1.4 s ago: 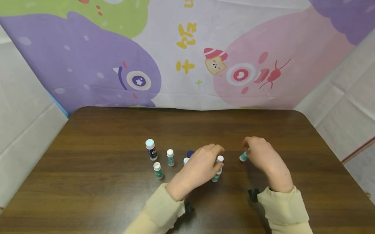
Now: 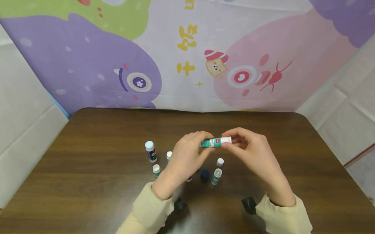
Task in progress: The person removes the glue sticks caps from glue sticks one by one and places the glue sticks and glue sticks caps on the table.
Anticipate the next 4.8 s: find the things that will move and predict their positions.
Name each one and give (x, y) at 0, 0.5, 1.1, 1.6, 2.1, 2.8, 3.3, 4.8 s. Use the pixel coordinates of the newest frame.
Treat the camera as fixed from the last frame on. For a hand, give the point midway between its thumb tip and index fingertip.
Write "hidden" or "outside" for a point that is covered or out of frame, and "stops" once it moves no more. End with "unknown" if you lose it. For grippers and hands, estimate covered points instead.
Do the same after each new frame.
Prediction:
green and white glue stick: (213, 142) (213, 143) (210, 141) (203, 134) (188, 124) (138, 126) (141, 138) (143, 145)
white glue stick cap: (227, 140) (228, 140) (230, 139) (230, 139) (229, 140) (233, 145) (233, 153) (232, 163)
left hand: (211, 143) (210, 144) (206, 141) (200, 134) (187, 124) (140, 126) (142, 137) (138, 151)
right hand: (219, 140) (220, 140) (221, 140) (223, 139) (222, 141) (226, 145) (228, 150) (232, 161)

